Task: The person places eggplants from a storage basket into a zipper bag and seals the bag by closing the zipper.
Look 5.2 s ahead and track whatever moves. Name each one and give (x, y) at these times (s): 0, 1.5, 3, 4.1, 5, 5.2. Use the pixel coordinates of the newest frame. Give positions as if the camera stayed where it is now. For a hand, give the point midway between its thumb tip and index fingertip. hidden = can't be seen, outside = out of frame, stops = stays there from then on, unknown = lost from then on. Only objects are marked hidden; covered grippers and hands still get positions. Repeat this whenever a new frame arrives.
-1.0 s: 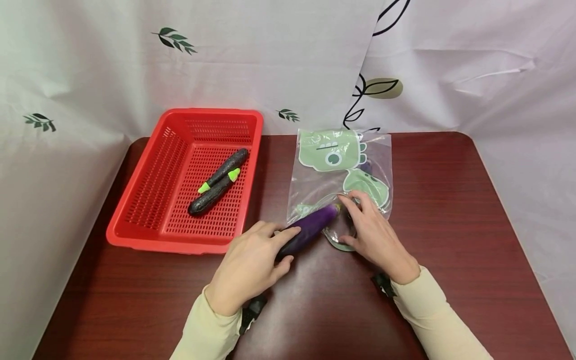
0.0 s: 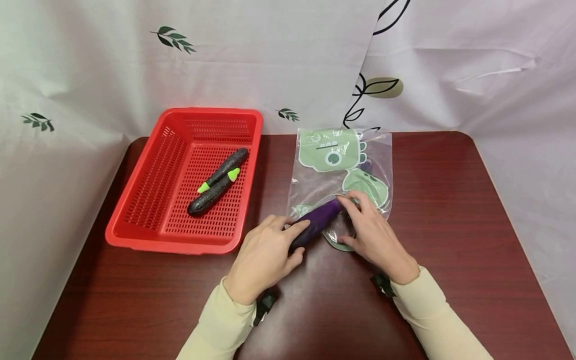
purple eggplant: (315, 223) (325, 217) (331, 212) (338, 209) (341, 205) (341, 205)
left hand: (301, 237) (311, 231) (317, 226) (326, 223) (331, 223) (331, 222)
right hand: (335, 221) (335, 221) (346, 207) stops

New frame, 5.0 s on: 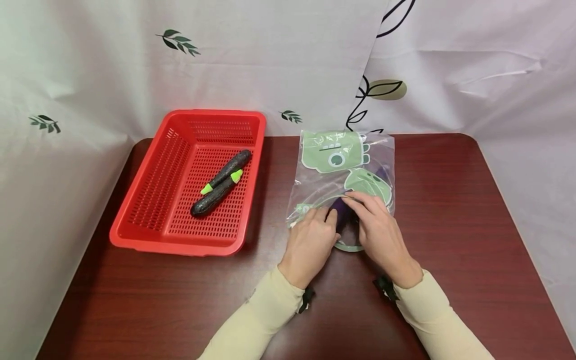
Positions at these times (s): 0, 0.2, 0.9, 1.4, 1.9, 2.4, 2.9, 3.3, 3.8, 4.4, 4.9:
left hand: (333, 225) (333, 224) (334, 222) (333, 219) (335, 219) (336, 222) (338, 224) (338, 229) (330, 223) (315, 213) (302, 208)

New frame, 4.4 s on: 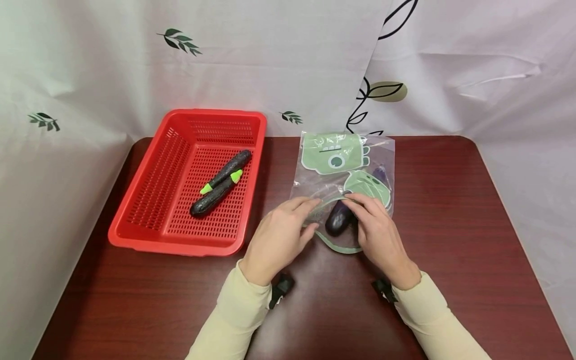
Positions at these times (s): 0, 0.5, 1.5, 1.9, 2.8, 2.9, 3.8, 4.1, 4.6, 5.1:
left hand: (316, 214) (302, 209) (270, 194) (257, 187) (237, 171) (235, 169) (215, 162) (210, 167) (209, 179) (204, 196)

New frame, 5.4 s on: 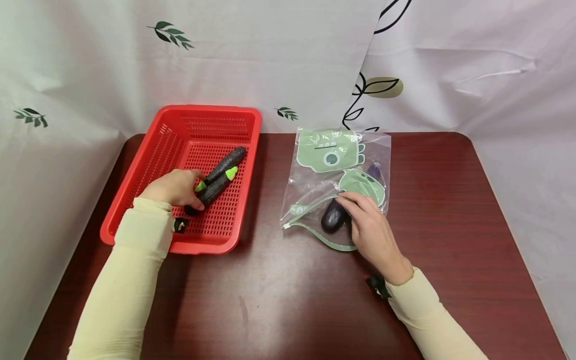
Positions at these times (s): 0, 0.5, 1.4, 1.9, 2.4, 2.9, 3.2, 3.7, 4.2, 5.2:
dark eggplant with bright green stem: (210, 193) (211, 193) (210, 194) (210, 194) (208, 191) (204, 186) (204, 183) (206, 180) (210, 177) (229, 183)
left hand: (197, 194) (196, 199) (194, 202) (193, 202) (192, 200) (188, 195) (188, 195) (188, 193) (193, 193) (211, 196)

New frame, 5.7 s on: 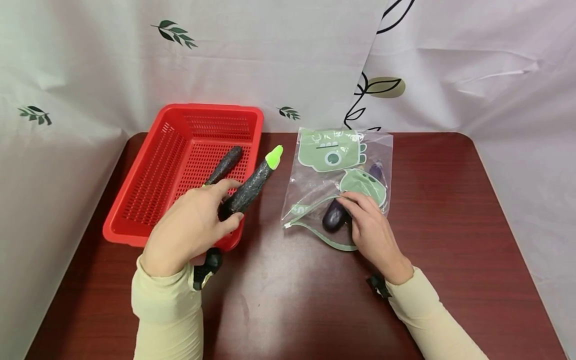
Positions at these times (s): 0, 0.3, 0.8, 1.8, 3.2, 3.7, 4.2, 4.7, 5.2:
dark eggplant with bright green stem: (249, 189) (258, 196) (275, 204) (293, 216) (304, 230) (306, 229) (308, 229) (312, 226) (316, 220)
left hand: (234, 202) (246, 209) (258, 216) (277, 229) (286, 248) (288, 251) (291, 248) (295, 244) (302, 238)

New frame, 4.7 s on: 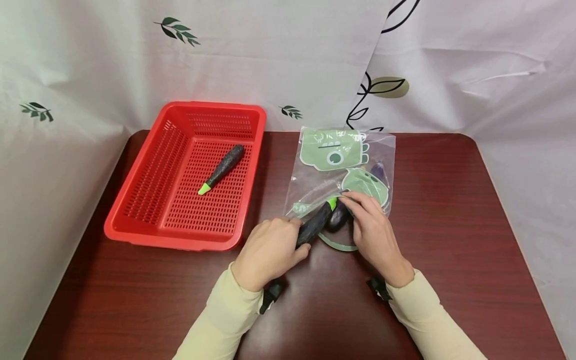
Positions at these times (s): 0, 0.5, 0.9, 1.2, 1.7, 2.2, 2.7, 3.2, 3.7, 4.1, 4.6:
dark eggplant with bright green stem: (313, 226) (318, 221) (321, 217) (323, 215) (325, 214) (327, 212) (330, 207) (332, 203) (333, 201) (333, 199) (333, 196)
left hand: (297, 244) (303, 238) (309, 234) (313, 231) (316, 229) (316, 228) (314, 225) (320, 223) (324, 222) (325, 217) (321, 212)

